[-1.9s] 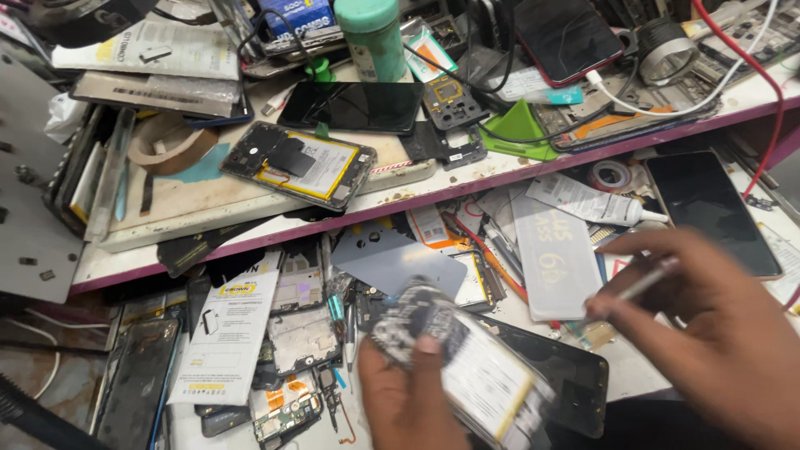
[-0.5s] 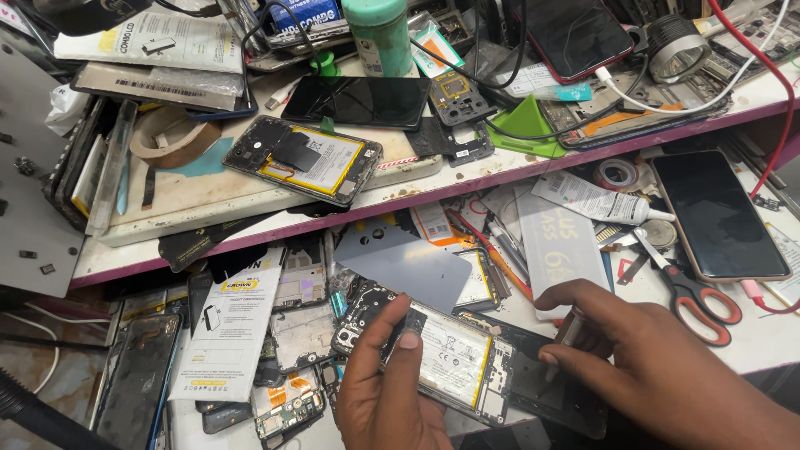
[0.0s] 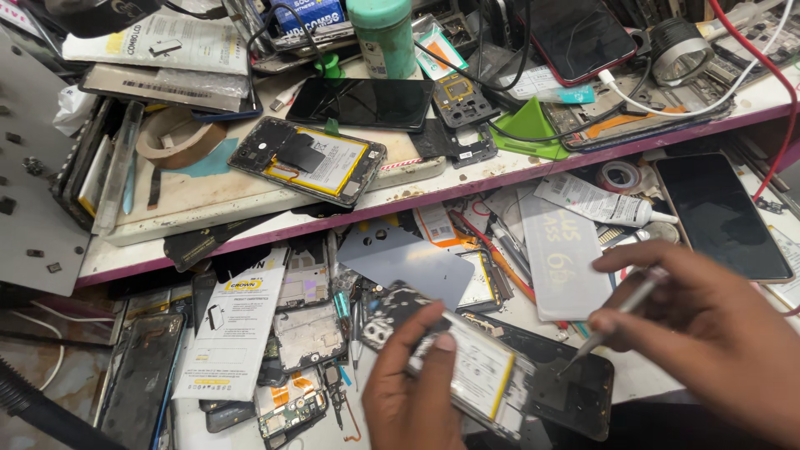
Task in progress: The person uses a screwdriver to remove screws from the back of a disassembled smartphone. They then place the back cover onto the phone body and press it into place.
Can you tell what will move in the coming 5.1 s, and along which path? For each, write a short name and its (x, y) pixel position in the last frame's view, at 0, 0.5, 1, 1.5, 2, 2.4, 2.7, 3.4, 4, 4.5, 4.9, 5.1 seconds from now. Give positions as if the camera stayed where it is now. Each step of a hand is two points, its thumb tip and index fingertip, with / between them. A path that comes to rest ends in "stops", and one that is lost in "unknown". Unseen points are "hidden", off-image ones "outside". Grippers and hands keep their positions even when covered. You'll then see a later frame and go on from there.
opened smartphone with exposed battery: (450, 360) (606, 391) (649, 370) (639, 369) (627, 372) (622, 371) (666, 381) (649, 387) (668, 409) (680, 413) (701, 413) (736, 408)
silver precision screwdriver with red cap: (615, 319) (710, 301) (761, 284) (749, 284) (738, 288) (744, 289) outside (798, 274) (782, 286) (781, 275) (789, 277) outside
left hand: (452, 343)/(439, 307) (636, 394)/(618, 366) (681, 371)/(664, 362) (665, 371)/(652, 350) (650, 373)/(638, 350) (644, 374)/(635, 358) (695, 382)/(680, 371) (684, 398)/(675, 389) (690, 419)/(688, 406) (708, 419)/(707, 404) (731, 419)/(727, 402) (770, 410)/(764, 392)
right hand: (599, 322)/(598, 272) (701, 285)/(704, 240) (751, 268)/(750, 226) (741, 268)/(738, 227) (727, 274)/(730, 228) (737, 307)/(738, 224) (785, 349)/outside (760, 299)/outside (761, 296)/(765, 246) (759, 288)/(777, 240) (771, 297)/(795, 225) outside

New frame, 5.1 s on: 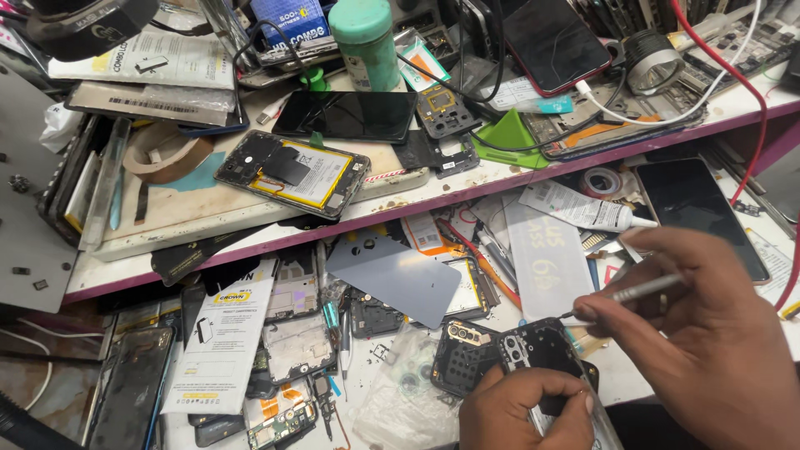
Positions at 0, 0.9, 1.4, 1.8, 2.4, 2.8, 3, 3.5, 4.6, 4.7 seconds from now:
opened smartphone with exposed battery: (559, 402) (457, 378) (490, 368) (542, 392) (546, 394) (595, 399) (604, 400) (559, 395) (558, 391) (553, 379)
silver precision screwdriver with red cap: (625, 295) (547, 319) (601, 304) (607, 313) (579, 324) (639, 304) (660, 297) (603, 297) (634, 284) (668, 280)
left hand: (580, 403)/(578, 390) (477, 379)/(470, 372) (512, 369)/(503, 357) (574, 392)/(567, 373) (573, 401)/(570, 383) (627, 405)/(619, 387) (635, 402)/(627, 385) (589, 402)/(583, 385) (585, 386)/(579, 370) (578, 380)/(571, 365)
right hand: (597, 308)/(633, 239) (529, 323)/(586, 237) (566, 305)/(576, 285) (580, 314)/(660, 229) (568, 335)/(601, 269) (642, 316)/(659, 279) (648, 304)/(669, 269) (589, 309)/(607, 277) (609, 305)/(637, 247) (614, 299)/(631, 262)

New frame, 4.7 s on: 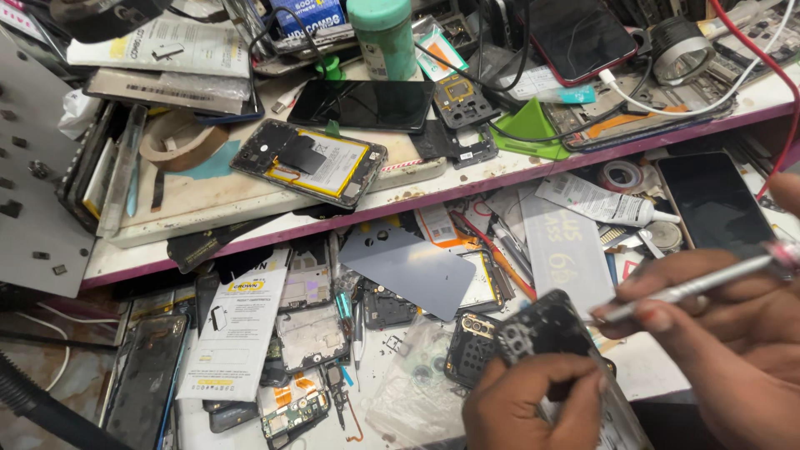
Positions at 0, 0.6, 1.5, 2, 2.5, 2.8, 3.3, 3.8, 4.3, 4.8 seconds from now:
opened smartphone with exposed battery: (569, 384) (568, 333) (586, 338) (586, 351) (615, 366) (627, 377) (567, 390) outside (494, 395) (338, 439)
silver precision screwdriver with red cap: (694, 286) (680, 271) (709, 275) (686, 276) (698, 278) (709, 282) (638, 289) (653, 362) (620, 366) (592, 370)
left hand: (594, 386)/(587, 371) (588, 333)/(579, 322) (623, 344)/(600, 322) (622, 356)/(611, 335) (638, 366)/(635, 345) (650, 375)/(646, 354) (588, 392)/(587, 370) (612, 448)/(607, 423) (490, 365)/(480, 343) (330, 406)/(325, 376)
right hand: (635, 304)/(654, 267) (652, 277)/(720, 189) (670, 291)/(718, 205) (655, 288)/(722, 197) (678, 283)/(706, 251) (701, 289)/(718, 264) (623, 299)/(647, 271) (641, 374)/(656, 333) (697, 361)/(733, 308) (539, 398)/(562, 356)

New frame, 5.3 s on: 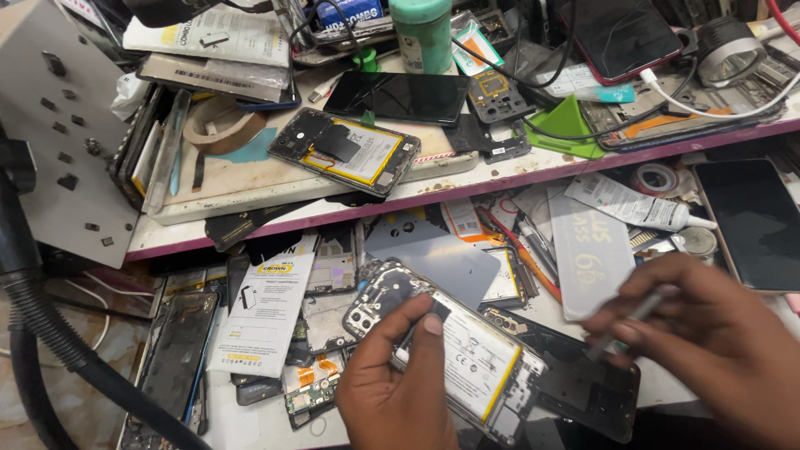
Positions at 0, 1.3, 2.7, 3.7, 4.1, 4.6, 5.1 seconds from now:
opened smartphone with exposed battery: (444, 351) (499, 331) (579, 260) (529, 243) (492, 261) (476, 272) (512, 261)
silver precision screwdriver with red cap: (629, 323) (628, 279) (669, 206) (694, 239) (607, 257) (557, 284) (611, 277)
left hand: (433, 324)/(424, 302) (508, 318)/(502, 290) (601, 267)/(595, 258) (535, 249)/(530, 240) (501, 265)/(495, 257) (492, 277)/(486, 270) (531, 266)/(523, 260)
right hand: (624, 326)/(628, 295) (646, 266)/(654, 239) (664, 206)/(681, 168) (682, 238)/(667, 239) (595, 261)/(644, 193) (557, 302)/(571, 240) (605, 292)/(616, 261)

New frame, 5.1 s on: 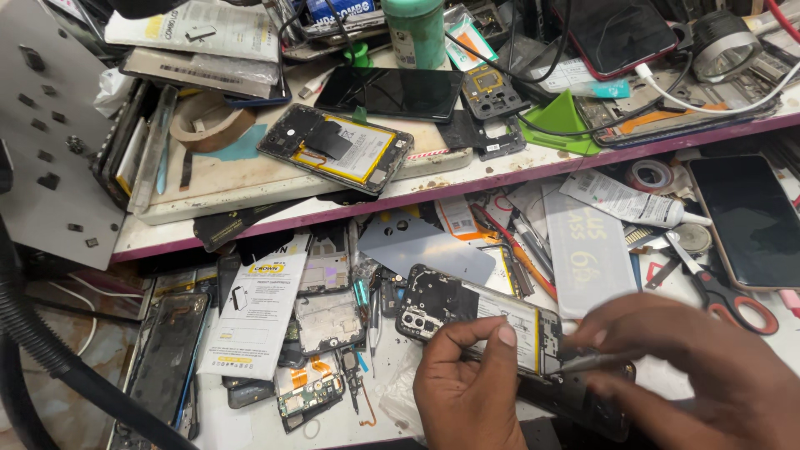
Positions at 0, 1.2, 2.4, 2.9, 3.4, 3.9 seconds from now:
opened smartphone with exposed battery: (482, 325) (477, 316) (583, 291) (594, 260) (583, 264) (563, 240)
silver precision screwdriver with red cap: (604, 359) (611, 338) (755, 245) (738, 215) (718, 221) (755, 188)
left hand: (505, 334)/(496, 324) (501, 316)/(490, 311) (621, 307)/(605, 298) (631, 272)/(614, 263) (617, 274)/(604, 264) (581, 252)/(552, 214)
right hand: (596, 377)/(610, 340) (587, 349)/(601, 318) (757, 240)/outside (741, 213)/(778, 149) (704, 218)/(748, 155) (712, 200)/(741, 142)

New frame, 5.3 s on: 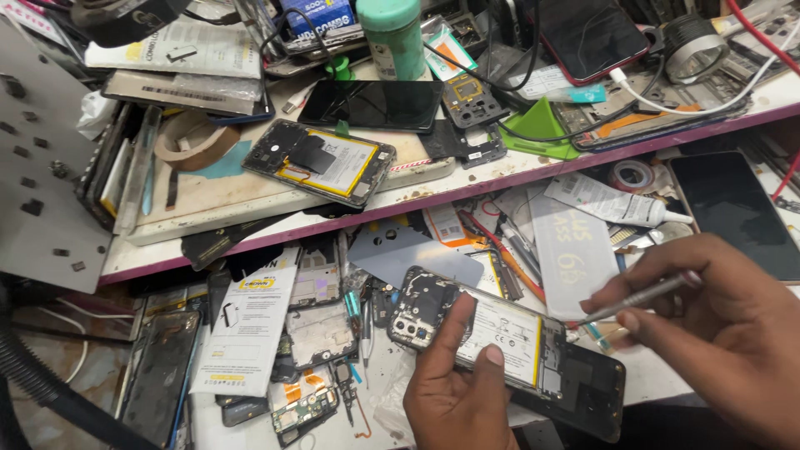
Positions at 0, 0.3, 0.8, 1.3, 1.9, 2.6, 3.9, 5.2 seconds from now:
opened smartphone with exposed battery: (478, 333) (465, 348) (449, 373) (466, 352) (348, 338) (343, 336) (542, 305) (511, 305)
silver precision screwdriver with red cap: (635, 300) (629, 315) (606, 341) (628, 316) (483, 349) (504, 342) (633, 257) (598, 251)
left hand: (497, 354)/(462, 299) (485, 369)/(444, 308) (465, 386)/(426, 325) (486, 361)/(443, 304) (356, 345)/(337, 309) (347, 340)/(334, 306) (564, 311)/(557, 305) (537, 309)/(529, 300)
right hand: (627, 313)/(643, 280) (610, 319)/(627, 288) (586, 350)/(604, 310) (609, 324)/(632, 286) (464, 361)/(476, 327) (486, 347)/(496, 317) (637, 232)/(645, 211) (587, 270)/(615, 174)

